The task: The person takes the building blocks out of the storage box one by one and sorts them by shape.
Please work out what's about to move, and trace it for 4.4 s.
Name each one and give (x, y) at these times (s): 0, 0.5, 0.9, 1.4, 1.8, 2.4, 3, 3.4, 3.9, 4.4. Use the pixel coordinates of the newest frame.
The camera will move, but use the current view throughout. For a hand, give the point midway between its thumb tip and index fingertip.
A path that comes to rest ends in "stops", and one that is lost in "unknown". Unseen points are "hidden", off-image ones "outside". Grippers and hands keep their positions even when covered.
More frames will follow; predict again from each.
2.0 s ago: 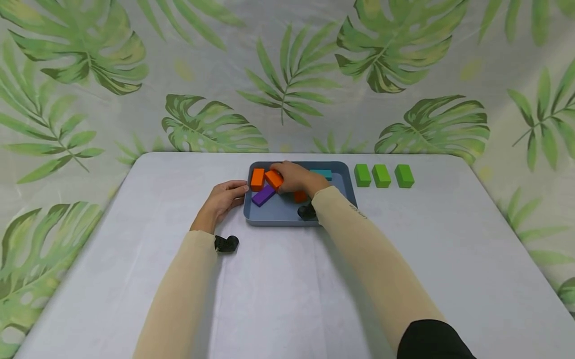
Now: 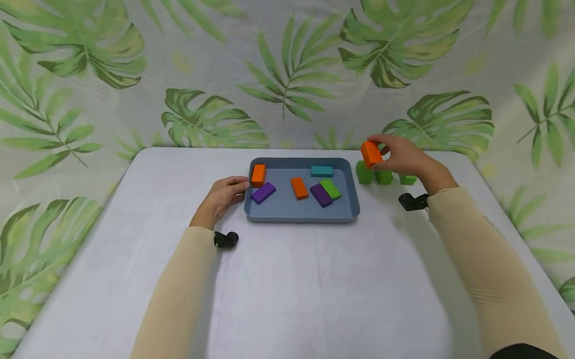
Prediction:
thick orange block: (371, 154) (415, 154) (429, 164) (427, 171) stops
right hand: (371, 155) (415, 155) (430, 164) (429, 171) (430, 172) (434, 168) (414, 145) (376, 142) (352, 147) (312, 157)

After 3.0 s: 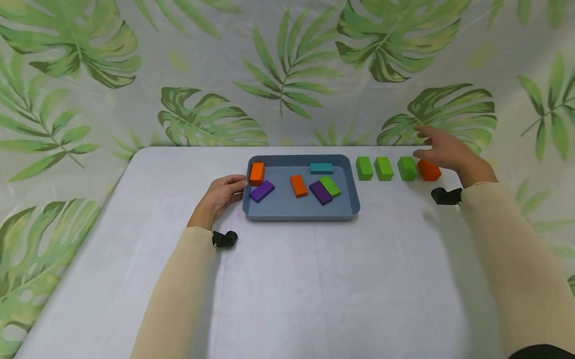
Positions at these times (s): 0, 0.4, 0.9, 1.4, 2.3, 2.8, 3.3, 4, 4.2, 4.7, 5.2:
thick orange block: (257, 174) (257, 174) (257, 174) (257, 174) (257, 174) (257, 174) (255, 174) (256, 173) (256, 174) (265, 159) (290, 150)
right hand: (415, 141) (375, 138) (351, 143) (310, 155) (273, 169) (262, 170) (260, 173) (260, 174) (260, 174) (267, 159) (294, 151)

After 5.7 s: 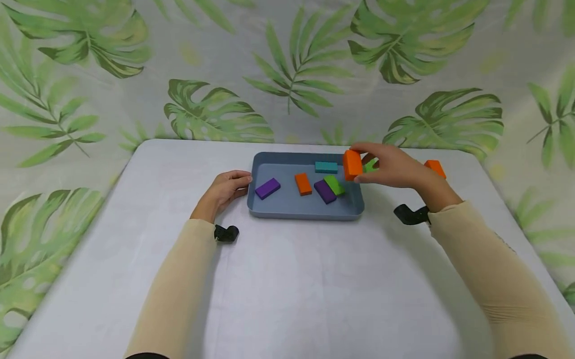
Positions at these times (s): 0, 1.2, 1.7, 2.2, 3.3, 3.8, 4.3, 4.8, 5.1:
thick orange block: (352, 165) (462, 178) (458, 173) stops
right hand: (354, 166) (461, 177) (461, 172) (461, 171) (466, 162) (450, 142) (417, 136) (362, 154) (340, 166)

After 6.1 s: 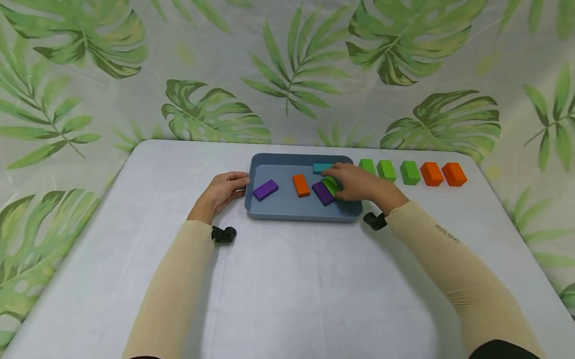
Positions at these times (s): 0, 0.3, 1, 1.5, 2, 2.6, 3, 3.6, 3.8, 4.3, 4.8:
flat green block: (331, 186) (331, 187) (333, 187) (333, 188) (347, 172) (384, 173) (408, 177) (457, 189) (466, 194) (469, 198) (468, 201)
right hand: (332, 186) (332, 188) (333, 186) (333, 187) (347, 173) (384, 174) (409, 178) (453, 192) (463, 195) (469, 200) (468, 201)

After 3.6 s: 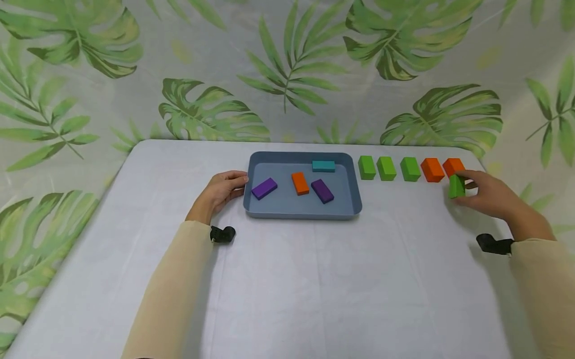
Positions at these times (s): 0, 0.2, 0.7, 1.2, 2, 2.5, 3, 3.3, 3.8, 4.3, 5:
flat green block: (457, 185) (467, 191) (470, 195) (470, 198) stops
flat dark purple block: (323, 190) (323, 190) (323, 190) (323, 190) (323, 190) (323, 190) (323, 190) (323, 190) (323, 190) (321, 190) (330, 176)
right hand: (454, 189) (464, 192) (470, 196) (469, 197) (472, 194) (447, 177) (402, 168) (369, 171) (329, 177) (324, 191) (332, 178)

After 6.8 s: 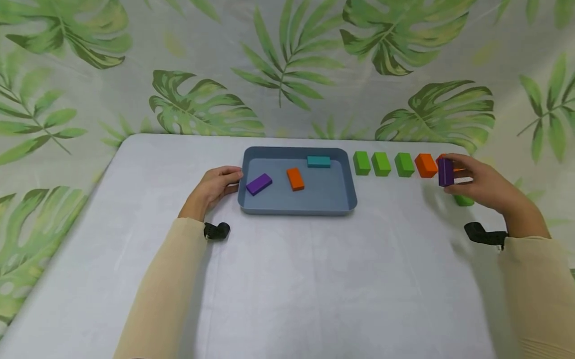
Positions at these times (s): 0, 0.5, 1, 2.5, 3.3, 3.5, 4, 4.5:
flat dark purple block: (446, 173) (449, 186) (442, 187) (437, 192) stops
right hand: (441, 174) (447, 187) (443, 187) (439, 192) (431, 184) (413, 176) (354, 165) (315, 165)

